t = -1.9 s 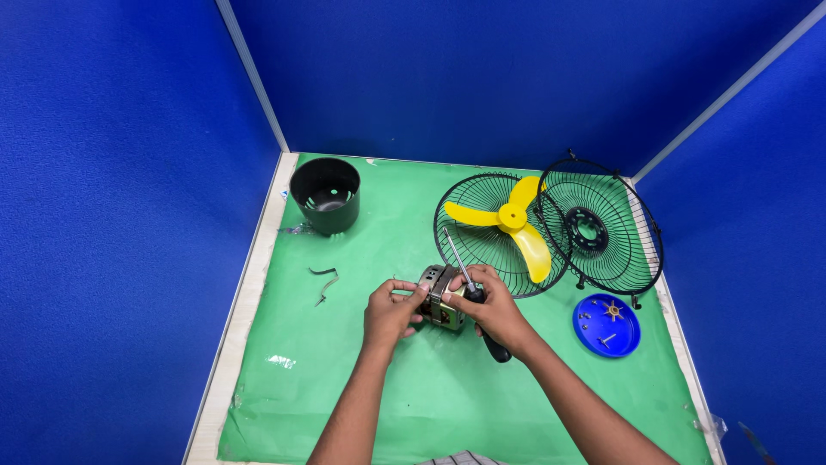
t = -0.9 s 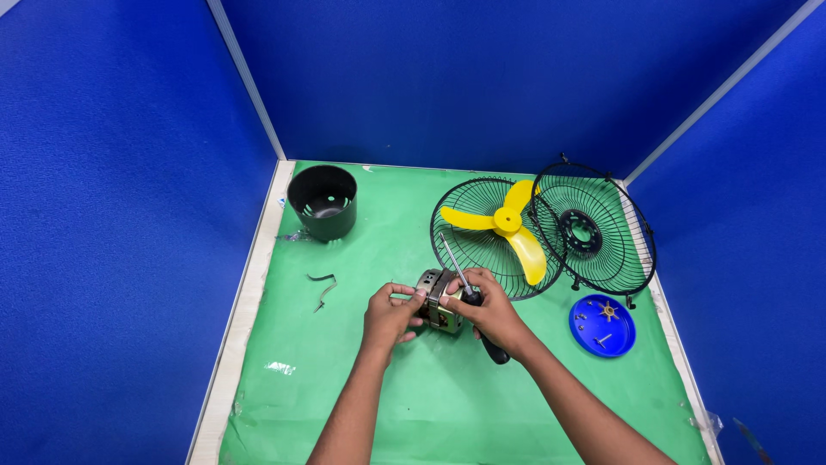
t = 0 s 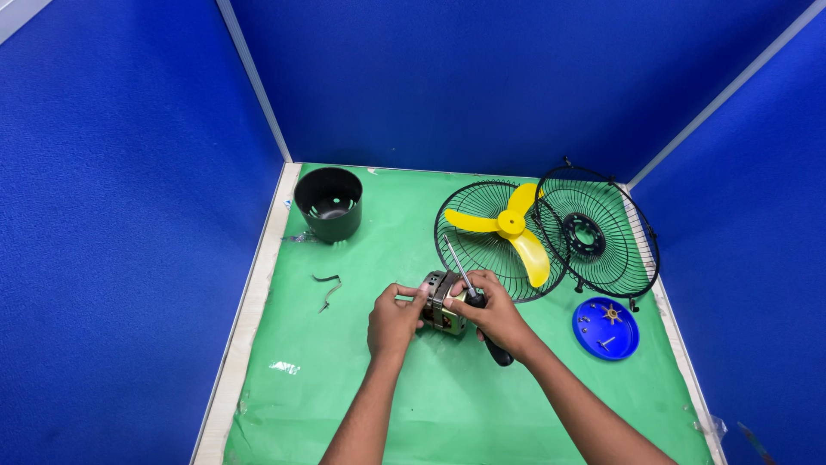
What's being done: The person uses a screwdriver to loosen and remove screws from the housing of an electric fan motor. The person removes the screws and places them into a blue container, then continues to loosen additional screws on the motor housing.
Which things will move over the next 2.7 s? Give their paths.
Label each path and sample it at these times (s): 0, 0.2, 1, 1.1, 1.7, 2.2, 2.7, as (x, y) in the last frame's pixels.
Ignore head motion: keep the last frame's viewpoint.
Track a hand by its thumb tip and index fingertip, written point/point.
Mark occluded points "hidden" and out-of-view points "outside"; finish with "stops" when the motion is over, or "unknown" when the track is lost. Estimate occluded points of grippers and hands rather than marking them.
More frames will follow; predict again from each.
black-handled screwdriver: (475, 298) (474, 299) (474, 299) (474, 297) (474, 294) (496, 291) (526, 286)
left hand: (426, 292)/(415, 301) (427, 298)/(417, 297) (428, 296)/(414, 299) (430, 297)/(417, 296) (447, 306)/(425, 292) (461, 318)/(423, 284) (456, 303)/(423, 284)
right hand: (446, 304)/(453, 296) (446, 304)/(453, 296) (444, 304)/(452, 298) (445, 303)/(452, 297) (449, 299)/(453, 291) (480, 277)/(472, 269) (515, 298)/(499, 262)

